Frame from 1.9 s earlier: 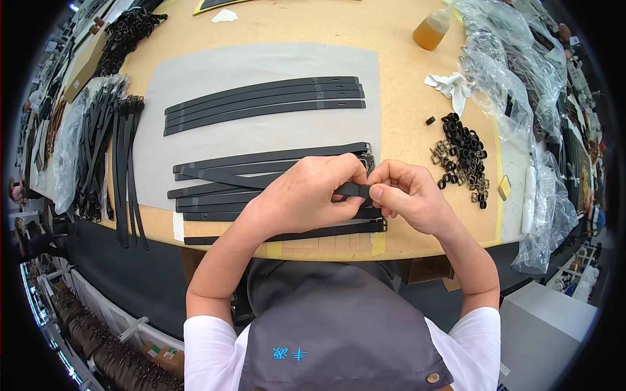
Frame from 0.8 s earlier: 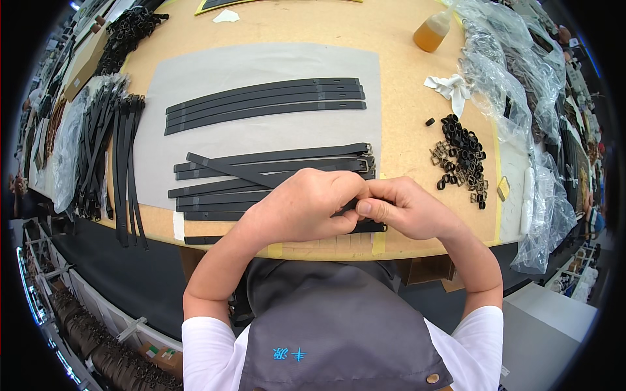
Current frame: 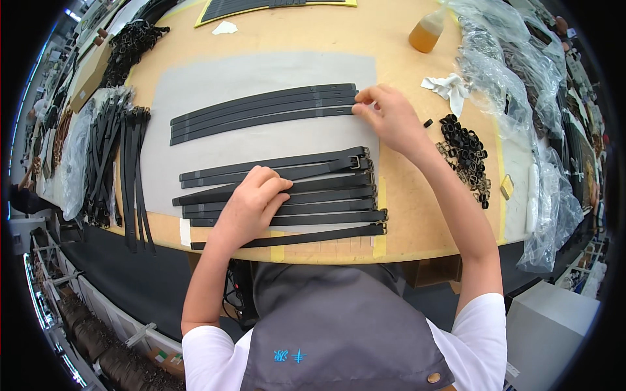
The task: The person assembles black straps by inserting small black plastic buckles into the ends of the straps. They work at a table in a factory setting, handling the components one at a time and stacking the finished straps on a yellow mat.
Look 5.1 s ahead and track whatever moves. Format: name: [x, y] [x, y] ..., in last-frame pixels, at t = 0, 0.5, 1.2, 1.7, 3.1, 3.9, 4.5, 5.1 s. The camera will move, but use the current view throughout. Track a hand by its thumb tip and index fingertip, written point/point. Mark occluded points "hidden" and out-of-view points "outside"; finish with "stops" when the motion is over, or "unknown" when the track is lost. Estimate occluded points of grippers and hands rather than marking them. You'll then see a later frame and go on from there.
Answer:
black strap: [264, 120] [264, 129] [278, 140] [277, 150] [280, 170] [273, 172] [267, 169] [265, 177]
small black loop: [427, 123] [427, 123] [387, 136] [384, 149] [348, 164] [338, 168] hidden hidden
small dark buckle: hidden hidden hidden hidden [414, 155] [394, 160] [379, 157] [353, 173]
left hand: [286, 196]/[289, 185] [318, 128]/[320, 118] [339, 145]/[342, 132] [333, 156]/[337, 143] [346, 175]/[346, 155] [338, 176]/[339, 163] [341, 169]/[336, 156] [347, 183]/[345, 167]
right hand: [356, 113]/[362, 106] [369, 126]/[375, 117] [390, 138]/[386, 130] [388, 151]/[377, 138] [419, 165]/[423, 161] [394, 156]/[391, 156] [392, 157]/[385, 152] [360, 178]/[360, 170]

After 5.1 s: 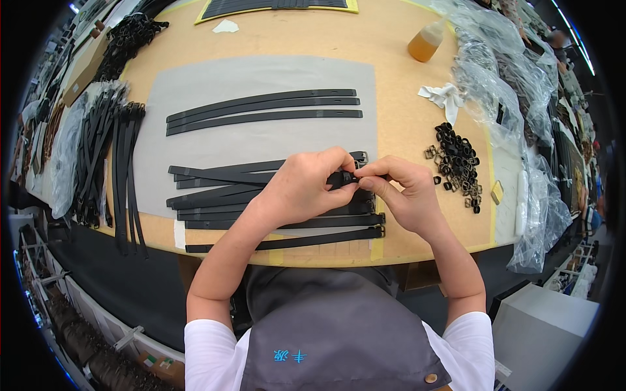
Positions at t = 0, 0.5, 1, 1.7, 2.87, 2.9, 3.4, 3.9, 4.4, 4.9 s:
black strap: [271, 178] [260, 184] [256, 175] [267, 183] [270, 185] [270, 185] [269, 184] [248, 180] [241, 189] [236, 181]
small dark buckle: [356, 177] [361, 178] [379, 171] [369, 187] [368, 188] [368, 188] [367, 190] hidden hidden hidden
left hand: [350, 187]/[348, 171] [357, 190]/[353, 175] [356, 188]/[352, 165] [347, 197]/[353, 182] [345, 195]/[347, 179] [345, 195]/[347, 179] [348, 201]/[351, 183] [345, 203]/[349, 191] [352, 222]/[346, 207] [286, 216]/[282, 196]
right hand: [363, 182]/[363, 174] [362, 183]/[367, 175] [379, 165]/[386, 163] [360, 192]/[356, 185] [363, 185]/[363, 191] [363, 185]/[363, 191] [362, 187]/[365, 194] [356, 194]/[353, 197] [362, 196]/[373, 204] [374, 201]/[393, 211]

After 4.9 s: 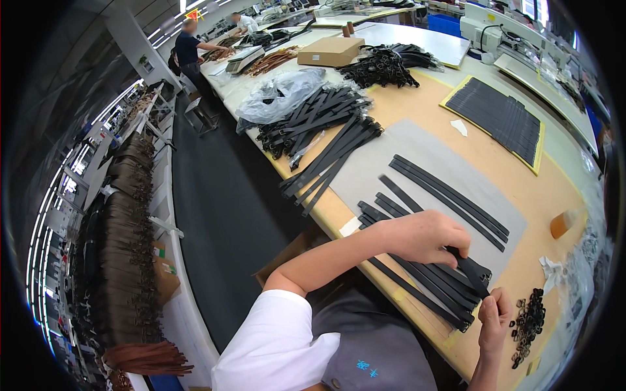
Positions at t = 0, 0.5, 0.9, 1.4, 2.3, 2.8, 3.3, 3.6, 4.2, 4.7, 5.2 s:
black strap: [438, 230] [432, 244] [444, 252] [444, 252] [444, 252] hidden hidden hidden hidden hidden hidden
black strap: [453, 199] [453, 199] [452, 211] [443, 226] [458, 248] [446, 248] [449, 247] [445, 244] [444, 244] [442, 247] [437, 247]
small black loop: hidden hidden hidden hidden [500, 293] [481, 289] [477, 279] [477, 270] hidden hidden hidden
small dark buckle: hidden hidden hidden hidden [527, 299] [527, 299] [518, 301] [502, 296] [499, 295] [490, 297] [480, 300]
left hand: [452, 267]/[459, 255] [430, 255]/[435, 249] [428, 256]/[435, 248] [470, 260]/[477, 252] [483, 283]/[492, 275] [476, 288]/[486, 280] [477, 290]/[486, 283] [478, 279]/[480, 270] [477, 278]/[479, 271] [474, 284]/[479, 278] [467, 289]/[472, 281]
right hand: [487, 297]/[487, 313] [483, 272]/[489, 278] [494, 256]/[501, 254] [535, 297]/[534, 299] [504, 296]/[504, 292] [487, 291]/[490, 288] [516, 304]/[517, 312] [518, 296]/[519, 301] [499, 301]/[503, 298] [492, 300]/[493, 299] [481, 302]/[481, 302]

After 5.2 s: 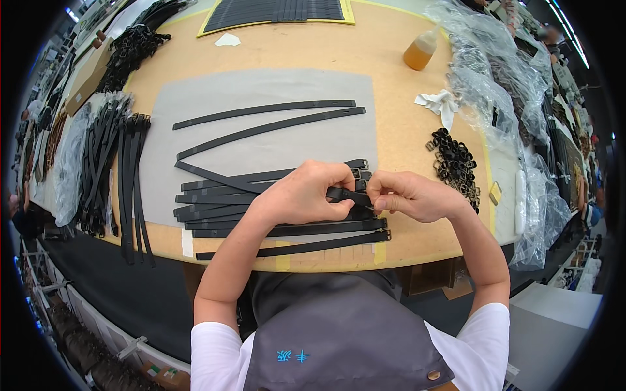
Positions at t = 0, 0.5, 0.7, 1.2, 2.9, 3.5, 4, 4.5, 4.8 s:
black strap: [271, 193] [271, 194] [272, 194] [256, 194] [261, 185] [271, 194] [271, 196] [265, 195] [268, 187]
small dark buckle: [373, 202] [357, 196] [358, 197] hidden hidden [366, 194] [365, 195] hidden hidden
left hand: [346, 204]/[345, 191] [350, 205]/[349, 192] [348, 207]/[348, 193] [361, 203]/[355, 190] [361, 202]/[360, 186] [348, 201]/[352, 186] [346, 201]/[349, 186] [351, 199]/[352, 185] [355, 200]/[357, 185]
right hand: [375, 204]/[376, 202] [361, 202]/[365, 198] [362, 202]/[366, 195] [358, 191]/[369, 180] [374, 188]/[372, 188] [364, 190]/[364, 195] [360, 191]/[362, 196] [360, 191]/[364, 194] [368, 186]/[375, 189]

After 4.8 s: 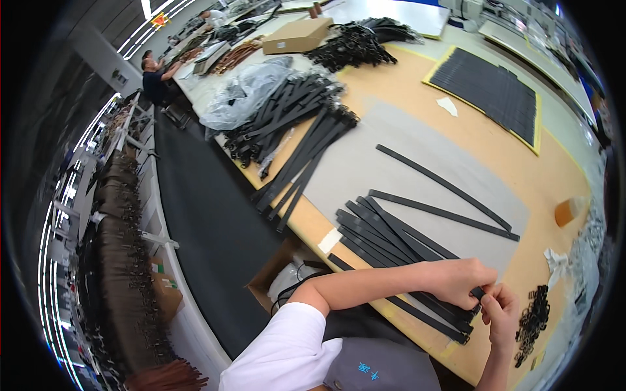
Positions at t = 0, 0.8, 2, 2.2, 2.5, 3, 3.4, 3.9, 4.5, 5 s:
black strap: [424, 250] [422, 249] [427, 245] [450, 257] [449, 252] [432, 269] [438, 275] [444, 278] stops
black strap: [448, 215] [448, 215] [448, 215] [448, 215] [448, 215] [448, 215] [448, 215] [458, 205] [447, 248] [445, 256]
small black loop: hidden hidden hidden hidden hidden hidden hidden [502, 322] [496, 321] [487, 302]
left hand: [473, 301]/[482, 292] [471, 301]/[479, 292] [467, 299]/[475, 284] [447, 255]/[445, 242] [427, 212]/[401, 205] [388, 213]/[361, 210] [378, 217]/[360, 217] [406, 225]/[406, 216] [480, 289]/[491, 279] [477, 300]/[488, 290]
right hand: [485, 297]/[486, 302] [487, 296]/[488, 300] [482, 292]/[483, 309] [496, 294]/[500, 312] [503, 297]/[507, 316] [486, 302]/[485, 306] [481, 298]/[489, 294] [507, 254]/[510, 250] [498, 321]/[504, 319] [495, 306]/[499, 297]

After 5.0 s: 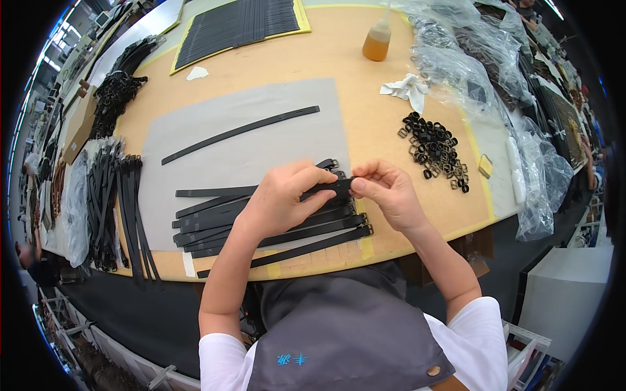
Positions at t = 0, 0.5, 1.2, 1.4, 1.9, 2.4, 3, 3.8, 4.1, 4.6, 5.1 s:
black strap: [268, 190] [261, 188] [254, 192] [255, 188] [254, 189] [252, 189] [250, 189] [252, 192] [247, 195] [244, 202] [229, 204]
small black loop: [350, 186] [323, 174] hidden hidden hidden hidden hidden hidden hidden hidden hidden
small black loop: hidden hidden [395, 132] [369, 149] [355, 166] [380, 177] [380, 177] hidden hidden hidden hidden
small dark buckle: hidden hidden [384, 140] [384, 140] [384, 140] [384, 140] [376, 147] [349, 176] [335, 189] [324, 188] hidden
left hand: [330, 196]/[330, 179] [324, 184]/[326, 166] [313, 180]/[310, 167] [310, 180]/[307, 164] [312, 180]/[309, 164] [311, 178]/[307, 164] [312, 179]/[307, 167] [316, 187]/[312, 174] [320, 199]/[319, 183] [322, 198]/[320, 181] [327, 187]/[322, 170]
right hand: [356, 183]/[354, 171] [422, 121]/[422, 118] [396, 132]/[400, 135] [376, 143]/[369, 137] [357, 159]/[353, 159] [393, 137]/[397, 137] [385, 149]/[383, 145] [357, 175]/[359, 170] [340, 188]/[340, 184] [329, 191]/[332, 179] [328, 169]/[336, 158]

